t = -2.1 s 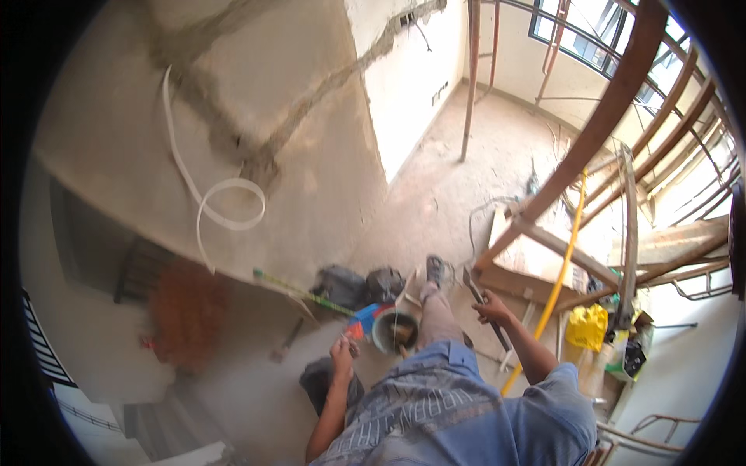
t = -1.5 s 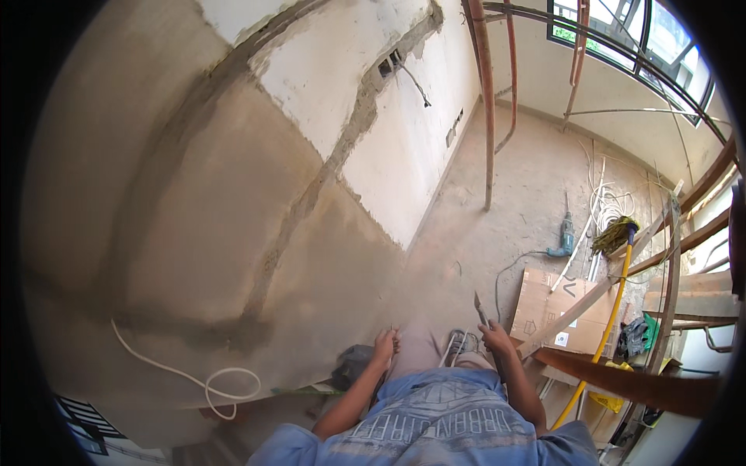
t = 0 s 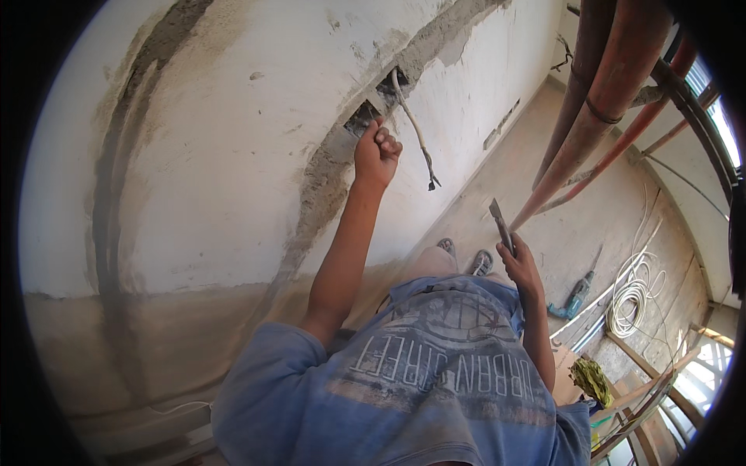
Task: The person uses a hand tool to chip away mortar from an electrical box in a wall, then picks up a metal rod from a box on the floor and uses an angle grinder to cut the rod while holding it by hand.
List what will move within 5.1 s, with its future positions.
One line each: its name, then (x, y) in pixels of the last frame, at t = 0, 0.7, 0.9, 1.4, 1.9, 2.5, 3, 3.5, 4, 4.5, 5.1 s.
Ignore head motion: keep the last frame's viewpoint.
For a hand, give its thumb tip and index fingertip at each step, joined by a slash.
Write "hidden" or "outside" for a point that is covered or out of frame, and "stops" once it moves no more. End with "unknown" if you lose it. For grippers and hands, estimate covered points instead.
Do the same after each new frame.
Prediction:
small hammer with dark handle: (507, 239) (487, 232) (455, 230) (435, 217) (424, 215) (406, 180) (397, 159) (400, 151) (399, 149) (405, 207) (431, 225)
steel nail: hidden (442, 222) (428, 220) (393, 141) (384, 116) (381, 115) hidden hidden hidden (367, 125) (371, 137)
left hand: (372, 121)/(378, 120) (435, 219)/(440, 217) (419, 216)/(424, 214) (391, 142)/(402, 140) (381, 121)/(391, 118) (377, 117)/(385, 113) (376, 116)/(383, 111) (376, 114)/(385, 111) (370, 110)/(378, 107) (365, 128)/(372, 126) (366, 139)/(374, 136)
right hand: (500, 244)/(507, 249) (475, 233)/(476, 236) (444, 231)/(445, 237) (426, 213)/(427, 219) (414, 213)/(417, 223) (396, 180)/(402, 185) (392, 164)/(397, 155) (399, 156)/(403, 147) (401, 154)/(403, 147) (406, 207)/(404, 217) (431, 227)/(427, 229)

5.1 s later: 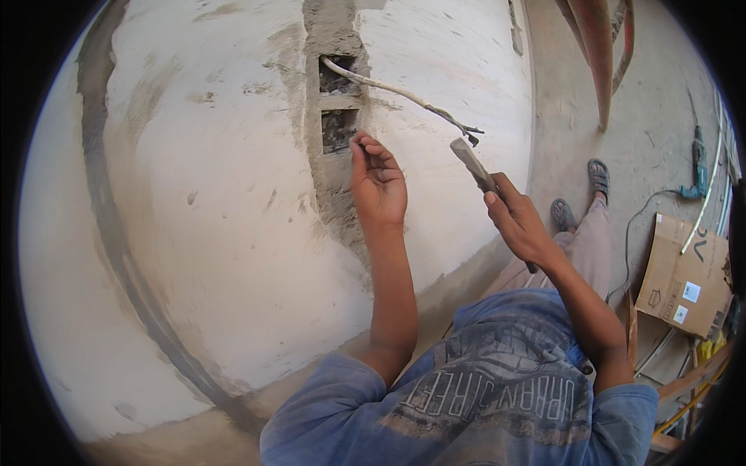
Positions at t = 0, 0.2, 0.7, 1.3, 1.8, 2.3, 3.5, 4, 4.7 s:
small hammer with dark handle: (490, 189) (469, 172) (392, 162) (401, 139) (390, 145) (389, 143) (388, 146) (391, 155) (393, 152)
left hand: (349, 147)/(357, 137) (340, 148)/(344, 136) (327, 146)/(328, 133) (337, 149)/(341, 140) (334, 146)/(336, 132) (332, 144)/(333, 131) (331, 151)/(330, 137) stops
right hand: (488, 193)/(490, 194) (474, 177)/(479, 188) (393, 160)/(404, 167) (404, 140)/(419, 155) (396, 149)/(411, 166) (393, 147)/(409, 164) (392, 147)/(408, 163) (394, 154)/(408, 167) (398, 154)/(394, 151)

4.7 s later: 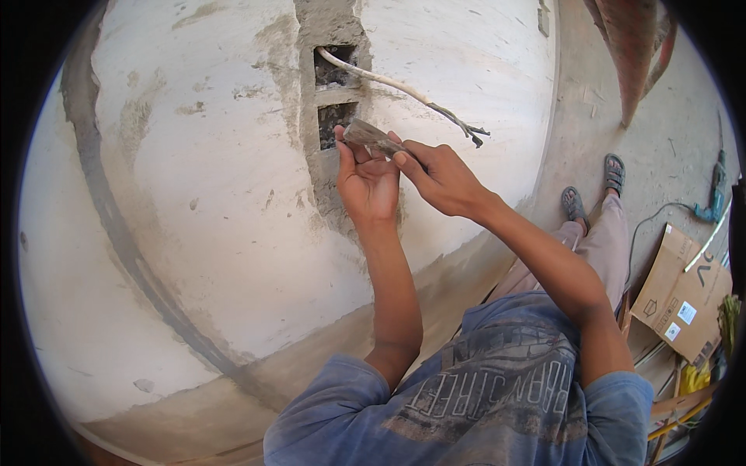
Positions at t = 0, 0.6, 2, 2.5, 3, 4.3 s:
small hammer with dark handle: (395, 150) (392, 153) (449, 160) (481, 159) (518, 150) (452, 127)
steel nail: hidden hidden (362, 135) (373, 104) (373, 93) hidden
left hand: (335, 146)/(335, 129) (333, 146)/(332, 130) (369, 137)/(371, 129) (383, 112)/(383, 105) (377, 94)/(374, 92) (356, 94)/(358, 89)
right hand: (399, 156)/(398, 146) (393, 157)/(397, 147) (443, 160)/(457, 172) (476, 158)/(494, 178) (514, 147)/(530, 170) (442, 144)/(475, 142)

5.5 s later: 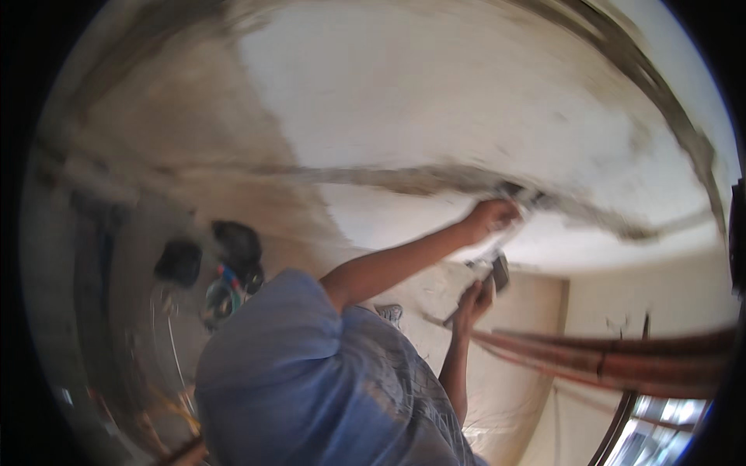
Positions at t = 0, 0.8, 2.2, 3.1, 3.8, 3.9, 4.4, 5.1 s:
small hammer with dark handle: (480, 289) (301, 240) (157, 266) (133, 274) (108, 335) (109, 343) (121, 380) (135, 428)
left hand: (508, 205)/(512, 206) (274, 239)/(286, 242) (226, 326)/(230, 328) (216, 359)/(221, 358) (116, 340)/(113, 334) (119, 348)/(116, 344) (137, 389)/(137, 385) (179, 427)/(178, 424)
right hand: (476, 278)/(469, 281) (278, 233)/(283, 232) (155, 278)/(160, 273) (132, 282)/(136, 277) (109, 334)/(110, 334) (110, 341)/(111, 341) (122, 379)/(121, 376) (136, 425)/(137, 426)

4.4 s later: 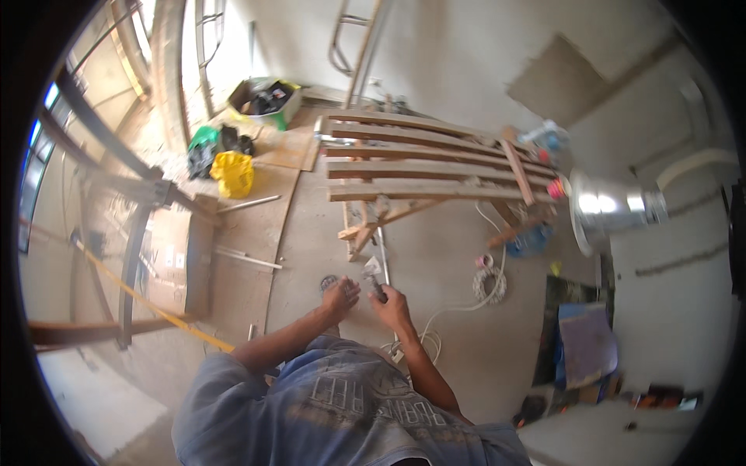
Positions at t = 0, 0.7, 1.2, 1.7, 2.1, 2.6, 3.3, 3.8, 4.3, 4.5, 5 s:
small hammer with dark handle: (379, 289) (405, 160) (393, 167) (395, 165) (395, 165) hidden hidden hidden hidden hidden hidden
steel nail: hidden hidden hidden (309, 139) (306, 101) hidden hidden hidden hidden hidden hidden
left hand: (344, 277)/(351, 281) (244, 238)/(253, 239) (262, 142)/(267, 144) (304, 128)/(306, 135) (299, 102)/(302, 103) (283, 97)/(287, 100) (275, 95)/(275, 103) (276, 109)/(277, 116) (247, 119)/(247, 124) (242, 120)/(241, 125) (247, 121)/(238, 120)
right hand: (371, 294)/(380, 296) (401, 167)/(407, 163) (391, 172)/(399, 165) (377, 139)/(380, 139) (311, 96)/(311, 98) (376, 59)/(373, 65) (388, 102)/(387, 107) (314, 88)/(315, 94) (272, 104)/(272, 108) (270, 107)/(270, 111) (268, 115)/(269, 118)

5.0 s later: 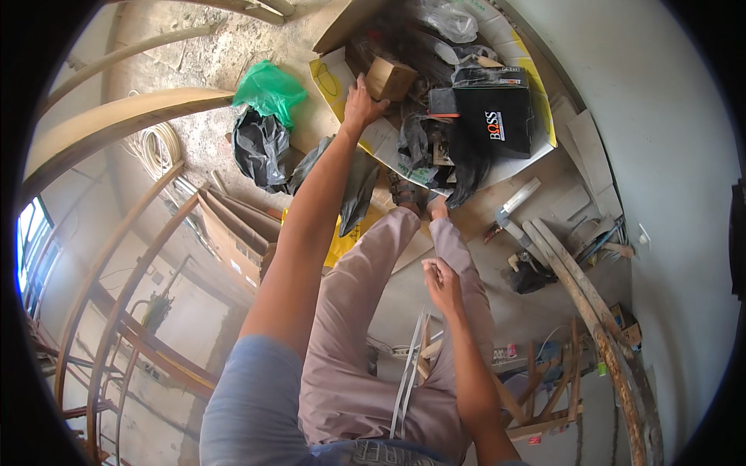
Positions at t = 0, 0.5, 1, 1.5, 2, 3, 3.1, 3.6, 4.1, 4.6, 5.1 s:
small brown cardboard box: (390, 79) (410, 113) (461, 157) stops
metal rod: hidden hidden hidden hidden hidden (408, 91) (405, 90) (396, 102) (433, 277) hidden hidden
left hand: (387, 100)/(362, 75) (410, 139)/(382, 113) (401, 98)/(398, 100) (401, 91)/(409, 94) (416, 82)/(417, 88) (406, 92)/(404, 85) (403, 91)/(400, 86) (401, 120)/(400, 120) (383, 386)/(424, 358) unknown
right hand: (428, 264)/(426, 264) (440, 256)/(436, 257) (453, 252)/(448, 253) (465, 248)/(460, 247) (466, 243)/(460, 242) (466, 245)/(461, 246) (465, 246)/(461, 246) (465, 249)/(459, 247) (487, 311)/(461, 294) unknown

